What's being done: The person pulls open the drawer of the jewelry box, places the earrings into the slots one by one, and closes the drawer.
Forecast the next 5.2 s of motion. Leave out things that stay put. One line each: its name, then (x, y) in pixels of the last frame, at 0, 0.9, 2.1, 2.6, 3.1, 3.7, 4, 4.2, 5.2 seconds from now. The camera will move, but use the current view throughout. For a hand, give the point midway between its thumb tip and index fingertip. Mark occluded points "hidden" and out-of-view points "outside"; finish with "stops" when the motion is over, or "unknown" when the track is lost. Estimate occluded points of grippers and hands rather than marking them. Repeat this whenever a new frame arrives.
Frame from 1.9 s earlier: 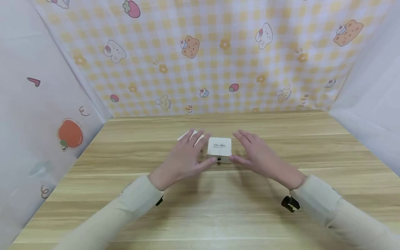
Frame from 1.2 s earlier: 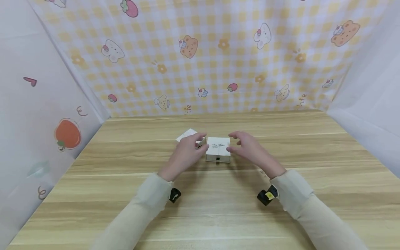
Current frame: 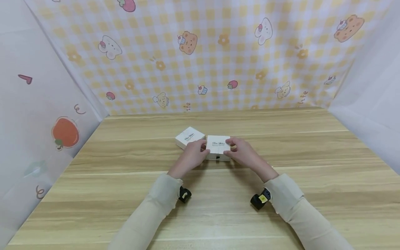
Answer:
white jewelry box with sliding drawer: (218, 147) (218, 148) (220, 154) (220, 155) (220, 159) stops
left hand: (207, 147) (207, 147) (208, 157) (209, 161) (208, 164) (207, 161) (211, 163) stops
right hand: (223, 147) (223, 148) (225, 154) (225, 157) (225, 160) stops

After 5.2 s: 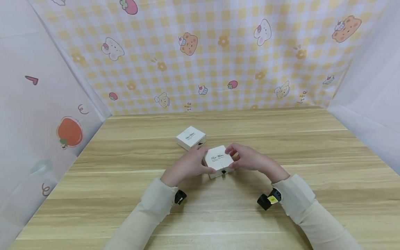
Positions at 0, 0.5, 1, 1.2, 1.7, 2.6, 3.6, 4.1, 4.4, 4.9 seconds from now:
white jewelry box with sliding drawer: (219, 160) (217, 162) (215, 165) (214, 166) (213, 168) (210, 172) (209, 173) (210, 174) stops
left hand: (211, 162) (208, 167) (202, 170) (201, 170) (201, 170) (199, 176) (199, 173) (216, 170) (218, 175) (216, 175)
right hand: (226, 160) (226, 159) (225, 160) (224, 160) (223, 160) (219, 161) (218, 162) (218, 161) (219, 164) (220, 172)

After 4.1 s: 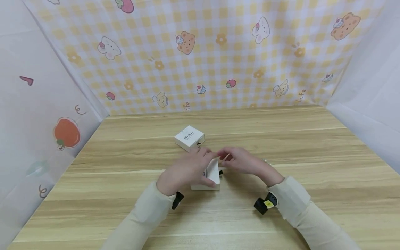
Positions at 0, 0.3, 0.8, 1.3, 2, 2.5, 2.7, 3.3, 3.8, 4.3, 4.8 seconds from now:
right hand: (217, 160) (218, 164) (218, 172) (218, 175) (220, 176) (221, 176) (223, 176) (225, 175) (230, 175) (237, 174) (242, 174)

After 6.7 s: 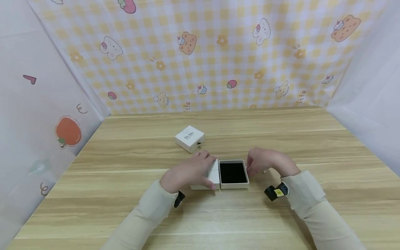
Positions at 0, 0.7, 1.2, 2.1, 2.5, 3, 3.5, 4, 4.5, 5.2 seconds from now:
small pearl earring: hidden hidden hidden (262, 160) (262, 160) (262, 160) (262, 160) (260, 155) (246, 155) (230, 159)
left hand: (213, 174) (218, 172) (223, 173) (222, 173) unknown
right hand: (249, 176) (249, 175) (248, 165) (262, 160) (262, 162) (262, 163) (264, 162) (259, 157) (245, 153) (230, 162)

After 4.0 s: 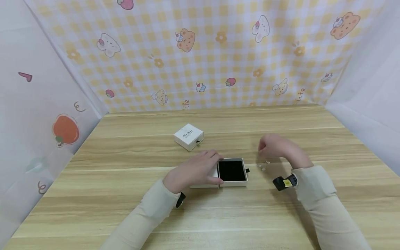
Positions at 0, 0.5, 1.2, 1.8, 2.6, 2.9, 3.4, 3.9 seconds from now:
small pearl earring: (259, 153) (245, 153) (228, 157) (228, 153) (227, 149) stops
left hand: (221, 172) (221, 159) (225, 159) (223, 155) stops
right hand: (258, 155) (244, 151) (229, 160) (228, 150) stops

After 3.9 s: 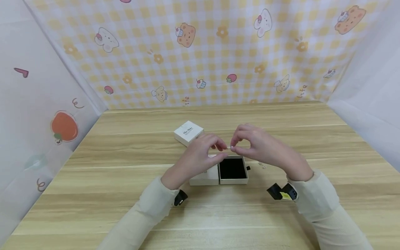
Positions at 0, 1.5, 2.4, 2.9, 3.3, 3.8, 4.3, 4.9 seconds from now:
small pearl earring: (231, 147) (231, 155) (228, 162) stops
left hand: (224, 153) (223, 169) stops
right hand: (230, 150) (233, 157) (229, 164) stops

